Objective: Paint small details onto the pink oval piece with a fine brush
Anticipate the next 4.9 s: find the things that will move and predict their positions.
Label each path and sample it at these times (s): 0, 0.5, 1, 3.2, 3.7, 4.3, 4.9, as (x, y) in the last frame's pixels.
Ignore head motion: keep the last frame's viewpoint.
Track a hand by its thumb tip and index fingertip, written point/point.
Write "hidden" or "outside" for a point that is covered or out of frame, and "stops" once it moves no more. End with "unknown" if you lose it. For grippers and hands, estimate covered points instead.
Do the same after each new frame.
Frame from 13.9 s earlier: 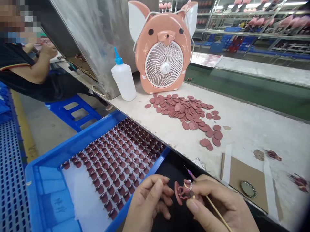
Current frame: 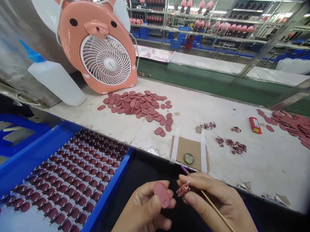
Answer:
fine brush with purple grip: (208, 200) (196, 207) (188, 208) hidden hidden (167, 212) (169, 206)
pink oval piece: hidden (159, 214) (156, 213) hidden hidden (142, 206) (142, 198)
small maroon figurine: (184, 189) (171, 208) (164, 210) hidden hidden (147, 216) (146, 201)
right hand: (185, 196)/(181, 185) (174, 213)/(168, 205) (170, 216)/(161, 211) unknown

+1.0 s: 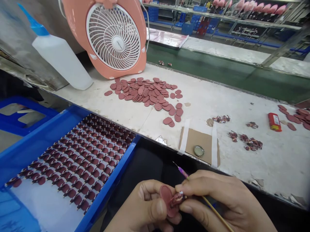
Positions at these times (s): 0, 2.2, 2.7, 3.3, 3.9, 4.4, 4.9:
fine brush with purple grip: (204, 199) hidden hidden (182, 200) (182, 194) (179, 190) (177, 186)
pink oval piece: (168, 200) hidden hidden (153, 192) (152, 184) (149, 182) (150, 175)
small maroon figurine: (178, 198) hidden hidden (159, 202) (156, 187) (153, 184) (153, 178)

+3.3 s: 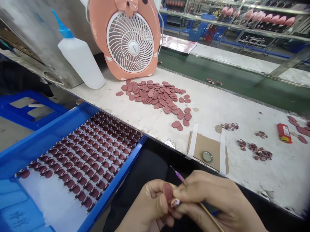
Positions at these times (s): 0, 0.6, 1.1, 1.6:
fine brush with purple grip: (200, 203) (198, 198) (193, 193) (192, 189)
pink oval piece: (168, 193) (165, 185) (162, 182) (162, 176)
small maroon figurine: (175, 202) (170, 188) (166, 185) (166, 179)
left hand: (166, 195)/(173, 195) (165, 180)/(171, 184) (161, 179)/(167, 179) (160, 173)/(167, 173)
right hand: (179, 204)/(178, 209) (175, 187)/(169, 190) (170, 184)/(165, 190) (171, 181)/(165, 179)

